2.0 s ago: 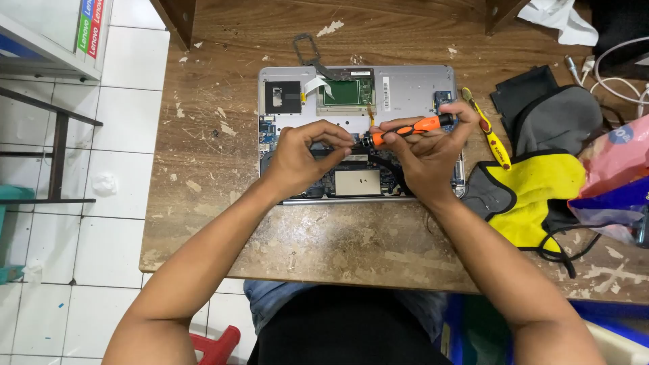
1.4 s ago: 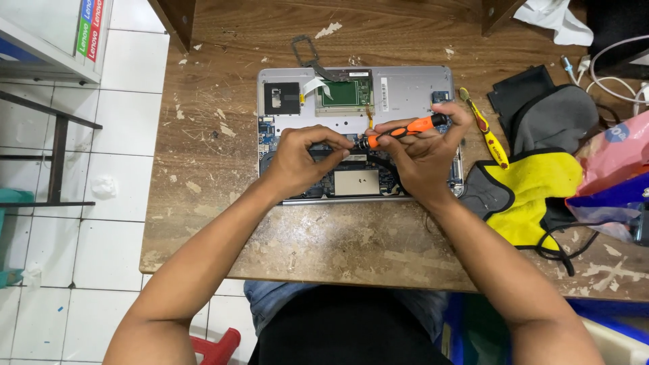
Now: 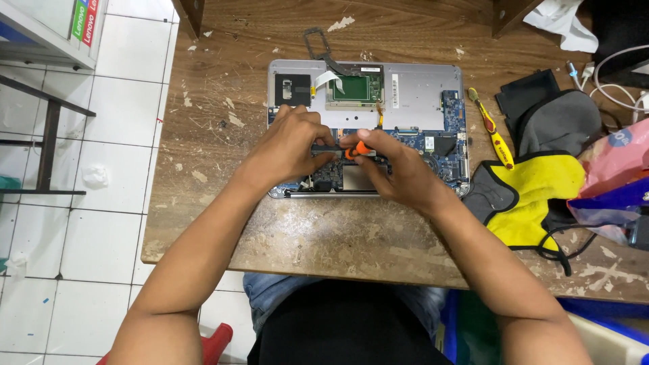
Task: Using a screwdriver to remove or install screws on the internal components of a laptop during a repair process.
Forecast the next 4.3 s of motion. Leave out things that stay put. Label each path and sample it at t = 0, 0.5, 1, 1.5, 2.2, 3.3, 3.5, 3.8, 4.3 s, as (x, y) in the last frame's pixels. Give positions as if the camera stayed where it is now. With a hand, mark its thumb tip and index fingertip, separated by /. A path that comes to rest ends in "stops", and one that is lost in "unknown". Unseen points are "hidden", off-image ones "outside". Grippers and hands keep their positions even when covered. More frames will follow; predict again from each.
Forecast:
orange and black screwdriver: (358, 150) (356, 152) (357, 149) (360, 150) (374, 156) (379, 156) (381, 155) (379, 153) (375, 154)
left hand: (329, 159)/(330, 149) (329, 158)/(329, 149) (336, 142)/(339, 140) (373, 158)/(363, 138) (369, 160)/(370, 156) (374, 158)/(374, 147) (370, 154)/(378, 147) (373, 154)/(371, 145) (374, 159)/(367, 149)
right hand: (354, 159)/(358, 125) (347, 163)/(347, 130) (345, 163)/(346, 127) (350, 168)/(354, 140) (353, 163)/(350, 142) (349, 161)/(347, 154) (356, 160)/(351, 153) (352, 158)/(354, 158) (352, 156)/(355, 159)

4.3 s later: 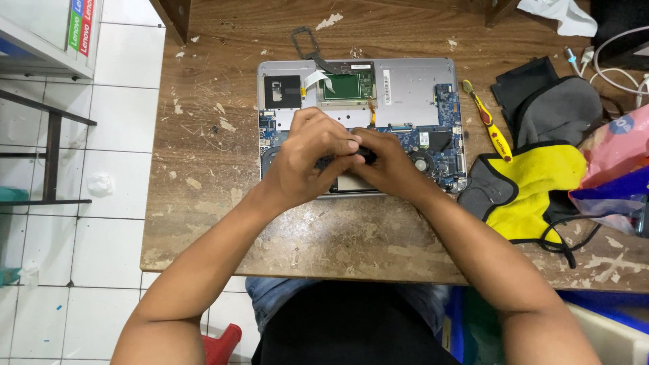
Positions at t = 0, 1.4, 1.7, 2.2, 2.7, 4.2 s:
orange and black screwdriver: (365, 154) (362, 159) (361, 159) (364, 160) (384, 131) (402, 117)
left hand: (363, 159)/(355, 150) (359, 156)/(365, 151) (358, 156)/(363, 153) (360, 157)/(368, 153) (340, 143)/(352, 124) (341, 144)/(336, 128)
right hand: (343, 156)/(347, 159) (342, 158)/(346, 141) (343, 158)/(343, 143) (344, 160)/(346, 146) (362, 140)/(372, 129) (392, 120)/(400, 108)

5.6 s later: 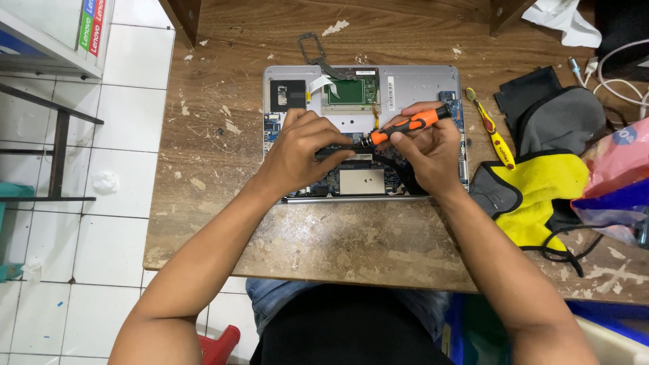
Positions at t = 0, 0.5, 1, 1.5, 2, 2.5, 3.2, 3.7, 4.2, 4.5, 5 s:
orange and black screwdriver: (404, 127) (399, 134) (396, 139) (393, 144) (391, 149) (396, 143) (391, 147) (387, 149) stops
left hand: (352, 152)/(348, 145) (354, 165)/(354, 155) (357, 162)/(355, 158) stops
right hand: (391, 135)/(403, 116) (389, 148)/(415, 107) (388, 153)/(410, 115) (385, 157)/(400, 125) (381, 164)/(393, 134) (388, 159)/(405, 134) (382, 161)/(398, 137) (380, 161)/(391, 139) (379, 161)/(390, 139) (375, 161)/(380, 136) (380, 162)/(386, 138)

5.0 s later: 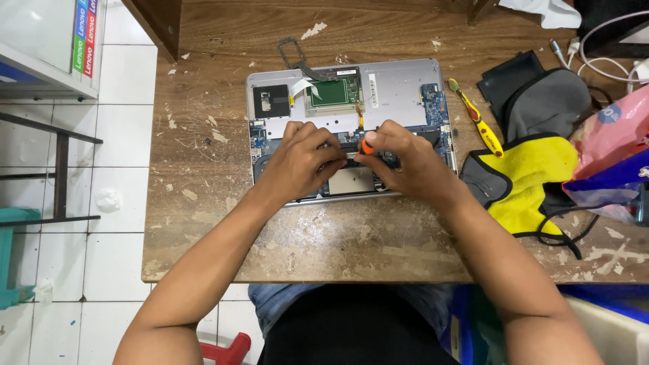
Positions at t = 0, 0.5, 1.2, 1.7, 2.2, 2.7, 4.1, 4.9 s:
orange and black screwdriver: (366, 146) (365, 147) (366, 146) (364, 147) (369, 146) (372, 144) (368, 132) (370, 135)
left hand: (343, 162)/(339, 162) (343, 161)/(338, 161) (344, 162)/(340, 161) (343, 162)/(340, 160) (344, 163)/(340, 161) (345, 162)/(341, 160) (320, 144)/(317, 140) (324, 148)/(319, 139)
right hand: (363, 159)/(364, 136) (366, 159)/(364, 136) (361, 160)/(361, 132) (360, 162)/(361, 136) (361, 162)/(368, 135) (367, 160)/(376, 134) (360, 135)/(375, 133) (366, 135)/(386, 128)

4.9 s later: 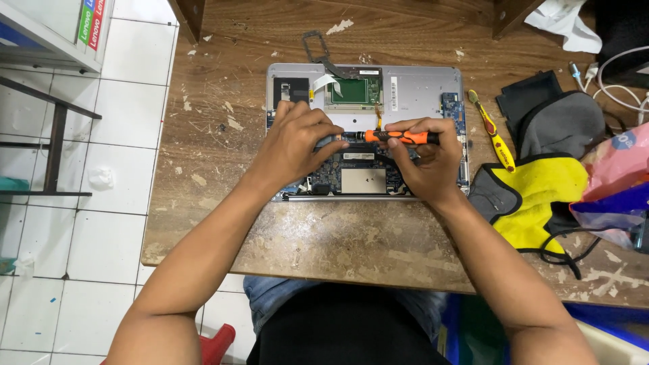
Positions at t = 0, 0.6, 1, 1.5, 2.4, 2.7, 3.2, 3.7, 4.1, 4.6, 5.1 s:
orange and black screwdriver: (393, 137) (399, 138) (400, 137) (400, 138) (397, 136) (398, 135) (400, 135) (401, 140) (407, 138) (388, 139) (374, 143)
opened silver laptop: (366, 133) (366, 133) (366, 133) (366, 133) (366, 133) (366, 133) (366, 133) (365, 135) (368, 145) stops
left hand: (343, 146)/(340, 136) (346, 143)/(342, 140) (345, 142)/(344, 139) (345, 144)/(346, 139) (345, 141)/(347, 138) (347, 146)/(352, 137) (344, 154)/(344, 136) (342, 154)/(345, 137) (338, 155)/(345, 148) stops
right hand: (388, 137)/(411, 132) (399, 139)/(418, 134) (399, 138)/(419, 134) (396, 139)/(417, 134) (392, 139)/(414, 128) (392, 139)/(418, 124) (392, 139)/(421, 121) (394, 143)/(437, 119) (394, 142)/(440, 118) (378, 147)/(413, 118) (367, 148)/(397, 120)

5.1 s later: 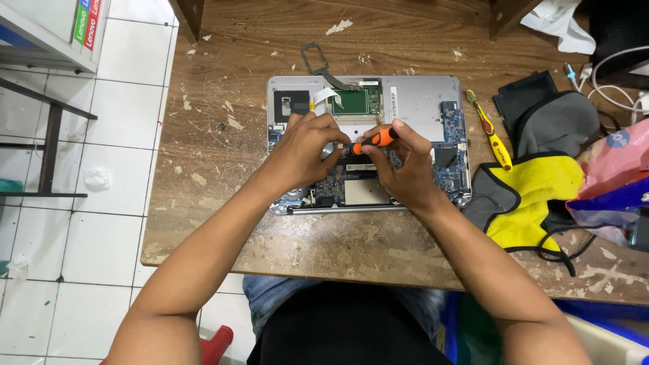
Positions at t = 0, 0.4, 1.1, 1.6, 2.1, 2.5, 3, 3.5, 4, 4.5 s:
orange and black screwdriver: (374, 141) (369, 142) (357, 150) (360, 144) (357, 148) (356, 143) stops
left hand: (338, 153)/(345, 144) (338, 154)/(345, 145) (339, 131)/(352, 124) (363, 159)/(359, 133) (368, 160)/(358, 128) (363, 150)/(358, 126) (344, 144)/(356, 124) (335, 144)/(347, 138) (335, 151)/(340, 142) (335, 157)/(340, 142)
right hand: (367, 146)/(397, 118) (361, 151)/(386, 123) (353, 159)/(358, 141) (354, 158)/(365, 134) (356, 156)/(357, 137) (356, 160)/(356, 133) (345, 161)/(355, 132) (351, 153)/(366, 117) (349, 154)/(361, 121) (349, 155)/(361, 125)

